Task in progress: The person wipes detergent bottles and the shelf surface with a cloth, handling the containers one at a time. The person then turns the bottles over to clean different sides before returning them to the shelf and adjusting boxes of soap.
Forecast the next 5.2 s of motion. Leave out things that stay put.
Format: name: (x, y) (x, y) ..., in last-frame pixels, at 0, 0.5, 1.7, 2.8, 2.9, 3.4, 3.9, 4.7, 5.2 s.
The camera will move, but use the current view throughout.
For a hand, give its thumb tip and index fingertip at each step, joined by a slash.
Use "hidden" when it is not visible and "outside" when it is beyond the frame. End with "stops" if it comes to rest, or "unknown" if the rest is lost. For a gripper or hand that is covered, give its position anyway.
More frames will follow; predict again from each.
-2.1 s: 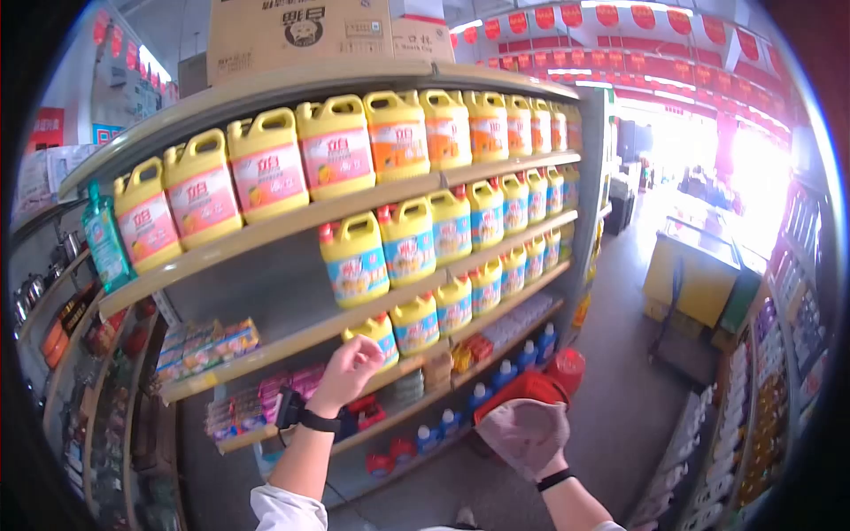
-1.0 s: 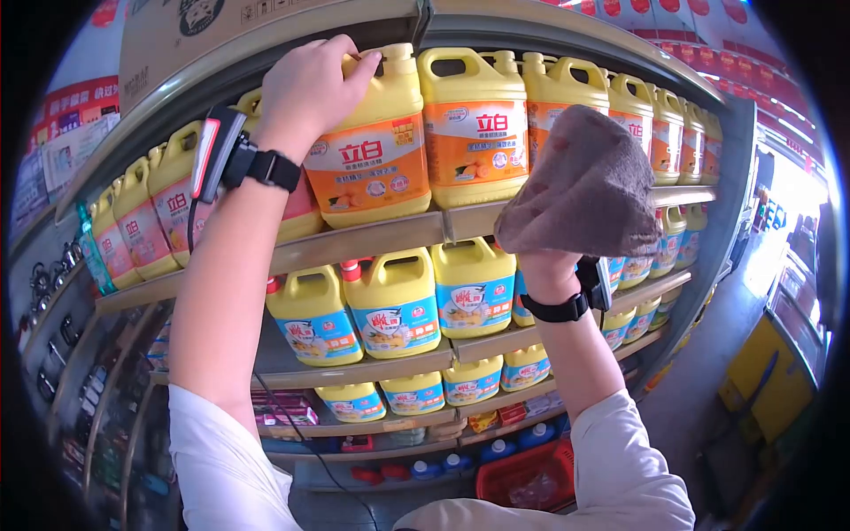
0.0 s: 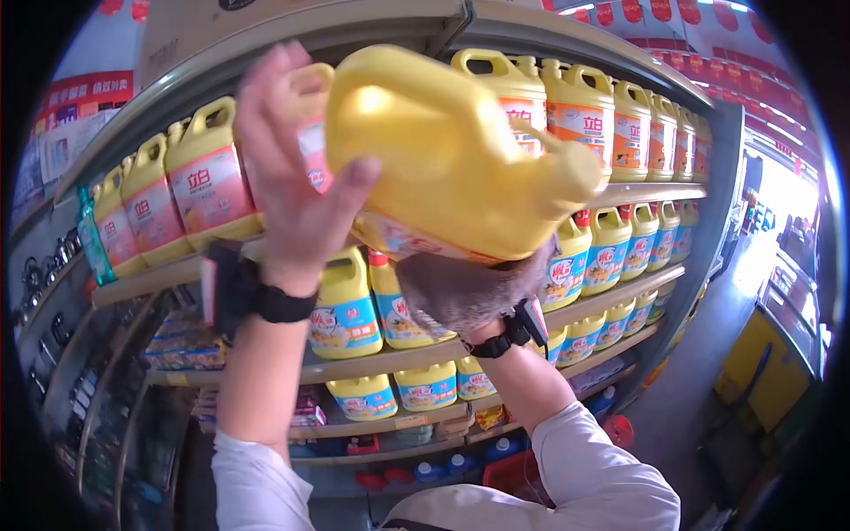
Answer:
gray-brown cleaning cloth: (471, 285) (530, 277) (488, 368) (486, 400) (501, 387) (495, 188) (482, 129) (468, 132) (469, 141)
yellow detergent jug with orange label: (445, 159) (423, 305) (445, 356) (454, 312) (461, 323) (430, 150) (404, 111) (395, 127) (397, 132)
left hand: (374, 157)/(300, 63) (403, 361)/(387, 311) (437, 395)/(436, 360) (411, 377)/(375, 324) (425, 392)/(375, 331) (355, 167)/(291, 142) (403, 127)/(331, 91) (401, 145)/(341, 101) (413, 150)/(366, 98)
right hand: (421, 275)/(425, 245) (480, 298)/(494, 246) (454, 409)/(478, 326) (446, 386)/(497, 333) (494, 350)/(507, 308) (455, 197)/(505, 137) (454, 131)/(459, 105) (437, 153)/(447, 121) (448, 167)/(453, 141)

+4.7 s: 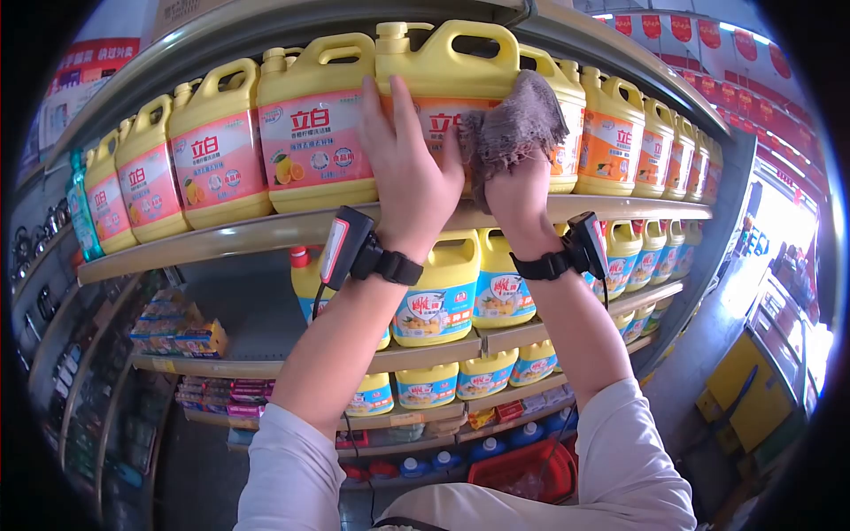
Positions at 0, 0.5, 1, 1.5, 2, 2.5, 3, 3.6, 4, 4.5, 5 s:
gray-brown cleaning cloth: (514, 130) (512, 138) (552, 158) (659, 196) (640, 267) (664, 289) (629, 330) outside outside (578, 513) (642, 446)
yellow detergent jug with orange label: (560, 130) (560, 130) (560, 130) (560, 130) (561, 143) (661, 215) (598, 186) outside outside (621, 477) (606, 439)
left hand: (447, 133)/(395, 74) (457, 140)/(421, 76) (499, 115)/(494, 57) (484, 113)/(473, 60) (571, 88)/(536, 67) (637, 96)/(631, 53) (532, 133)/(505, 120) outside unknown
right hand: (479, 147)/(492, 115) (488, 163)/(494, 136) (560, 154)/(561, 127) (691, 210)/(685, 178) (668, 265)/(659, 243) (687, 282)/(679, 267) (638, 343)/(620, 332) outside outside (609, 455)/(574, 470) (641, 421)/(616, 426)

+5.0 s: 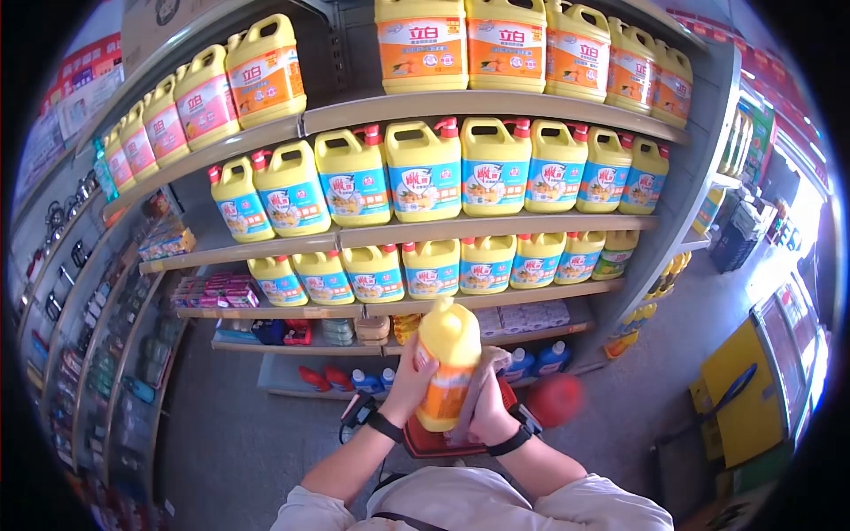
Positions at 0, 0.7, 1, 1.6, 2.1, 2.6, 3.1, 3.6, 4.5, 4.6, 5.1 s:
gray-brown cleaning cloth: (481, 389) (402, 367) (380, 375) (367, 348) (373, 364) (338, 394) (346, 363) (310, 337) (378, 283) (375, 238) (393, 18)
yellow detergent jug with orange label: (446, 365) (376, 380) (344, 357) (357, 397) (376, 417) (360, 403) (328, 386) (323, 383) (299, 256) (295, 202) (333, 23)
left hand: (438, 359)/(420, 334) (349, 380)/(359, 376) (320, 374)/(324, 361) (341, 408)/(336, 391) (355, 429)/(348, 405) (346, 410)/(344, 393) (279, 399)/(320, 383) (290, 397)/(321, 381) (281, 311)/(248, 271) (267, 259)/(224, 223) (314, 35)/(283, 27)
right hand: (480, 355)/(449, 349) (382, 387)/(401, 358) (359, 398)/(384, 370) (352, 363)/(360, 343) (375, 387)/(375, 371) (342, 428)/(333, 406) (339, 403)/(339, 360) (318, 374)/(310, 344) (354, 308)/(364, 268) (356, 254)/(359, 211) (375, 33)/(389, 25)

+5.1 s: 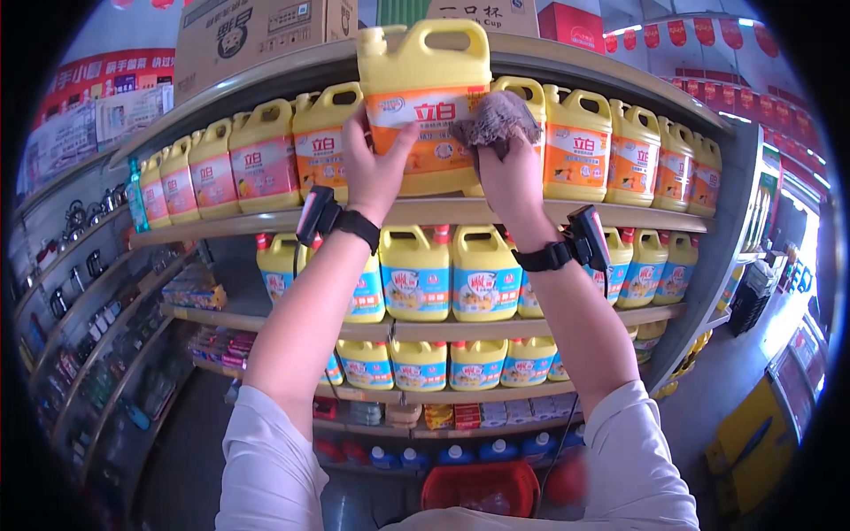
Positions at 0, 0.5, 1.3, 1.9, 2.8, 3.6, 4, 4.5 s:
gray-brown cleaning cloth: (497, 122) (473, 141) (455, 137) (481, 166) (522, 359) (243, 438) (197, 388) (197, 368)
yellow detergent jug with orange label: (425, 110) (426, 129) (417, 127) (416, 134) (413, 174) (413, 174) hidden hidden
left hand: (418, 125)/(377, 104) (405, 143)/(367, 118) (409, 143)/(362, 117) (422, 164)/(389, 126) (484, 186)/(479, 149) (247, 444)/(227, 417) (204, 401)/(197, 387) (200, 358)/(203, 350)
right hand: (480, 136)/(489, 128) (455, 167)/(464, 155) (437, 160)/(451, 141) (470, 200)/(474, 178) (547, 360)/(529, 345) (246, 433)/(245, 432) (193, 393)/(194, 394) (234, 364)/(233, 352)

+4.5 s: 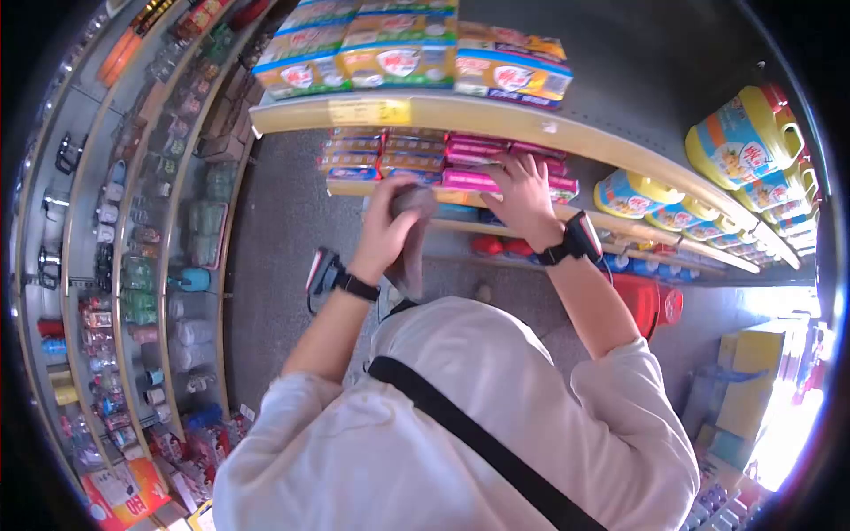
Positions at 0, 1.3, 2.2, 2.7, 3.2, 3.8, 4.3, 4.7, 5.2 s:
gray-brown cleaning cloth: (410, 232) (443, 212) (444, 218) (447, 221) (448, 266) (585, 391) (596, 381) (678, 354) (725, 334)
left hand: (414, 208)/(411, 183) (463, 174)/(469, 160) (465, 174)/(468, 159) (465, 177)/(465, 163) (460, 236)/(463, 225) (592, 407)/(606, 395) outside (725, 482)/(723, 468) (762, 405)/(758, 396)
right hand: (489, 197)/(486, 172) (528, 149)/(531, 134) (513, 126)/(519, 109) (459, 115)/(464, 100) (461, 264)/(466, 248) (591, 382)/(580, 360) (616, 384)/(611, 372) (680, 366)/(678, 357) (738, 330)/(732, 320)

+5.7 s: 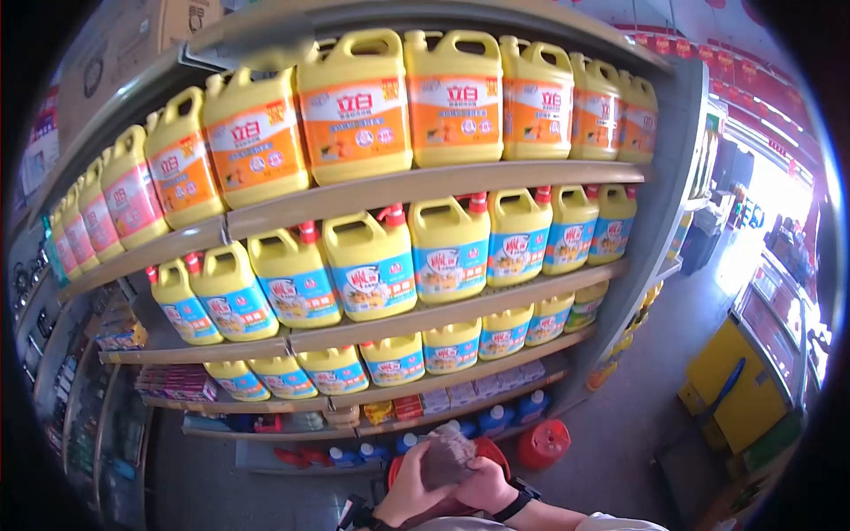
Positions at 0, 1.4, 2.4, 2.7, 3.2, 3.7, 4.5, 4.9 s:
gray-brown cleaning cloth: (448, 458) (300, 465) (377, 467) (421, 462) (413, 453) (399, 417) (392, 432) (396, 361)
yellow detergent jug with blue label and red pump: (295, 279) (295, 279) (295, 279) (299, 280) (295, 301) (298, 355) (343, 391) (376, 436)
left hand: (457, 485)/(432, 445) (280, 467)/(265, 442) (280, 292)/(265, 254) (296, 260)/(281, 225) (291, 307)/(265, 283) (287, 366)/(243, 332) (277, 460)/(262, 399) (308, 514)/(265, 416)
right hand: (471, 461)/(441, 447) (289, 470)/(283, 451) (355, 473)/(359, 442) (402, 470)/(406, 439) (396, 456)/(394, 428) (370, 422)/(371, 393) (364, 441)/(380, 389) (399, 432)/(414, 379)

